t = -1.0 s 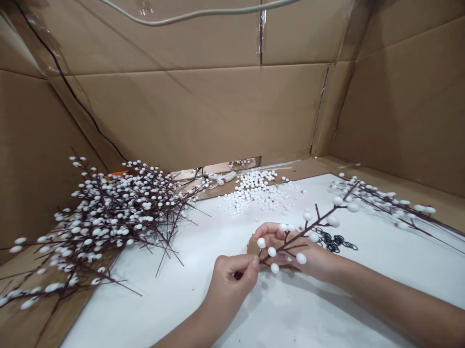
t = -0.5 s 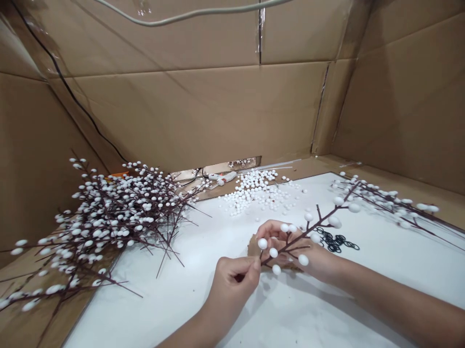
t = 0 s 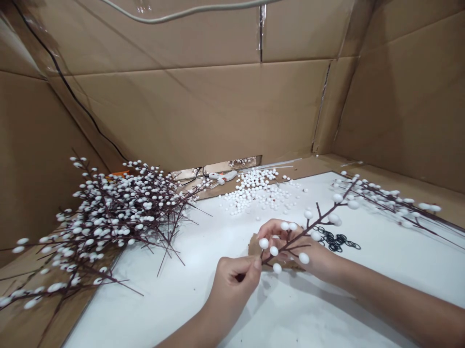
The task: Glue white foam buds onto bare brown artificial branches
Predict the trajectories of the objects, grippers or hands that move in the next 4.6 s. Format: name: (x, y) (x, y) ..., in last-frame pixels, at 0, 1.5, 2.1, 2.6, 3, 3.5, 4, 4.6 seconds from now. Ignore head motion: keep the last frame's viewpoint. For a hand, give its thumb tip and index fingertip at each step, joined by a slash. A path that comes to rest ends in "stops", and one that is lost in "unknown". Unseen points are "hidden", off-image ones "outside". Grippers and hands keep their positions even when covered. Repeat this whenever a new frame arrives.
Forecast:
brown branch with white buds: (295, 240) (298, 245) (299, 253) (299, 257) (300, 260) (300, 263) (284, 240) (266, 239)
white foam bud: (264, 244) (264, 249) (266, 254) (267, 258) (266, 261) (266, 262) (264, 248) hidden
left hand: (258, 259)/(240, 284) (261, 259)/(242, 287) (265, 265)/(242, 291) (263, 267)/(241, 292) (265, 269)/(244, 295) (266, 268)/(244, 297) (256, 252)/(270, 280) (273, 258)/(255, 231)
right hand: (269, 256)/(257, 238) (267, 253)/(262, 245) (267, 257)/(262, 254) (270, 255)/(265, 259) (270, 258)/(267, 265) (270, 262)/(264, 264) (265, 247)/(265, 249) (257, 248)/(258, 248)

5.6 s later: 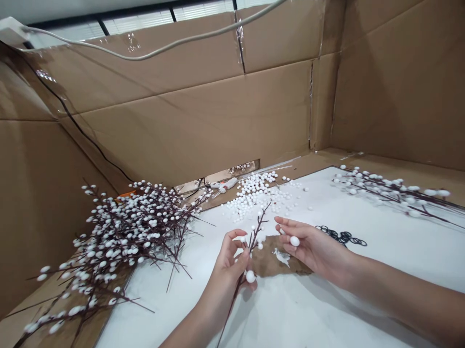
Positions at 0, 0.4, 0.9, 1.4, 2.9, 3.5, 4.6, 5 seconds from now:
brown branch with white buds: (249, 253) (251, 254) (250, 252) (251, 251) (260, 260) (260, 262) (259, 263) (255, 261)
white foam bud: (278, 227) (279, 229) (281, 232) (272, 239) (268, 252) (269, 256) (270, 261) (264, 262)
left hand: (253, 245)/(246, 237) (251, 247)/(244, 241) (250, 252)/(251, 248) (256, 248)/(253, 254) (265, 258)/(263, 269) (265, 260)/(267, 272) (266, 264)/(265, 279) (263, 263)/(261, 274)
right hand: (281, 229)/(278, 219) (280, 219)/(279, 228) (280, 218)/(274, 228) (269, 235)/(264, 239) (268, 248)/(265, 252) (269, 253)/(268, 255) (266, 259)/(264, 260) (264, 261)/(260, 259)

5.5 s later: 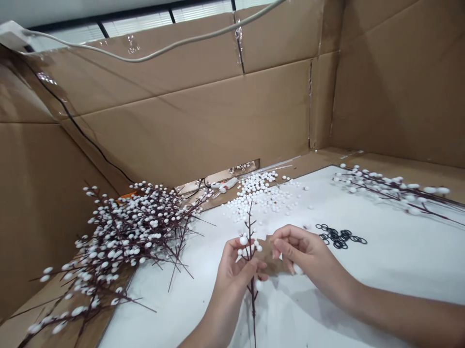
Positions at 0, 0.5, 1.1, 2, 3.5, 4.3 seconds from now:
brown branch with white buds: (251, 263) (244, 265) (237, 271) (232, 275) (249, 286) (251, 289)
white foam bud: hidden hidden hidden (288, 231) (271, 250) (272, 253)
white foam bud: hidden hidden hidden (294, 242) (292, 250) (292, 252)
left hand: (259, 254)/(247, 247) (241, 239)/(239, 231) (246, 242)/(250, 247) (248, 242)/(247, 255) (261, 254)/(259, 261) (263, 255)/(262, 263)
right hand: (272, 238)/(271, 247) (288, 208)/(284, 233) (273, 249)/(302, 268) (282, 224)/(274, 223) (271, 249)/(272, 250) (271, 253)/(277, 255)

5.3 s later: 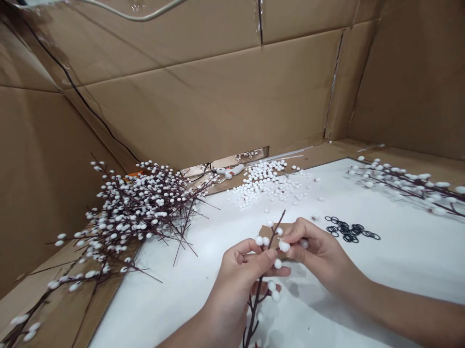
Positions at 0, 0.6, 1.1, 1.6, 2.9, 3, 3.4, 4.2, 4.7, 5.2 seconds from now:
brown branch with white buds: (261, 278) (263, 282) (264, 285) (258, 277) (262, 301) (263, 303) (265, 302) (265, 303) (266, 306) (269, 312)
white foam bud: (304, 244) (306, 246) (308, 247) (300, 239) (283, 231) (283, 232) (283, 242) stops
left hand: (277, 248)/(270, 255) (282, 251)/(271, 259) (286, 252)/(275, 259) (271, 238)/(275, 249) (280, 247)/(287, 266) (281, 250)/(291, 268) (282, 256)/(290, 271) (286, 258)/(291, 273) (284, 256)/(293, 271) (290, 257)/(300, 269)
right hand: (285, 244)/(290, 248) (287, 248)/(293, 255) (289, 249)/(294, 255) (281, 237)/(279, 242) (286, 223)/(272, 209) (287, 227)/(271, 212) (283, 247)/(268, 223) (292, 242)/(279, 231) (294, 241)/(283, 242) (289, 244)/(290, 249)

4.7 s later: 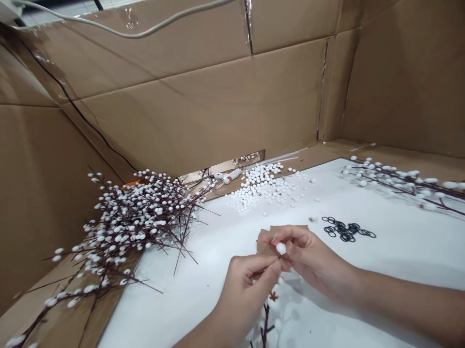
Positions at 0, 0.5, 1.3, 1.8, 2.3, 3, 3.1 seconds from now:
brown branch with white buds: (267, 311) (269, 317) (278, 320) (283, 277) (288, 265) (336, 200) (393, 178)
white foam bud: (281, 248) (280, 249) (281, 254) (282, 225) (279, 210) (297, 159) hidden
left hand: (282, 259)/(291, 274) (287, 260)/(297, 272) (286, 261)/(298, 274) (276, 250)/(279, 249) (301, 283)/(290, 272) (259, 250)/(256, 233) (258, 254)/(253, 238)
right hand: (289, 244)/(280, 245) (285, 247)/(287, 252) (279, 257)/(289, 259) (282, 225)/(282, 224) (288, 208)/(278, 202) (389, 235)/(360, 248) (438, 202)/(410, 211)

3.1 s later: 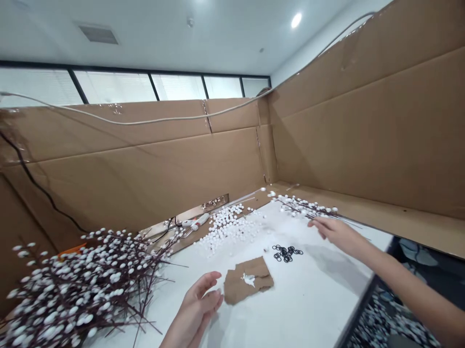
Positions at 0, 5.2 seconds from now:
left hand: (222, 290)/(218, 275) (190, 258)/(190, 272)
right hand: (314, 223)/(309, 230) (290, 233)/(286, 233)

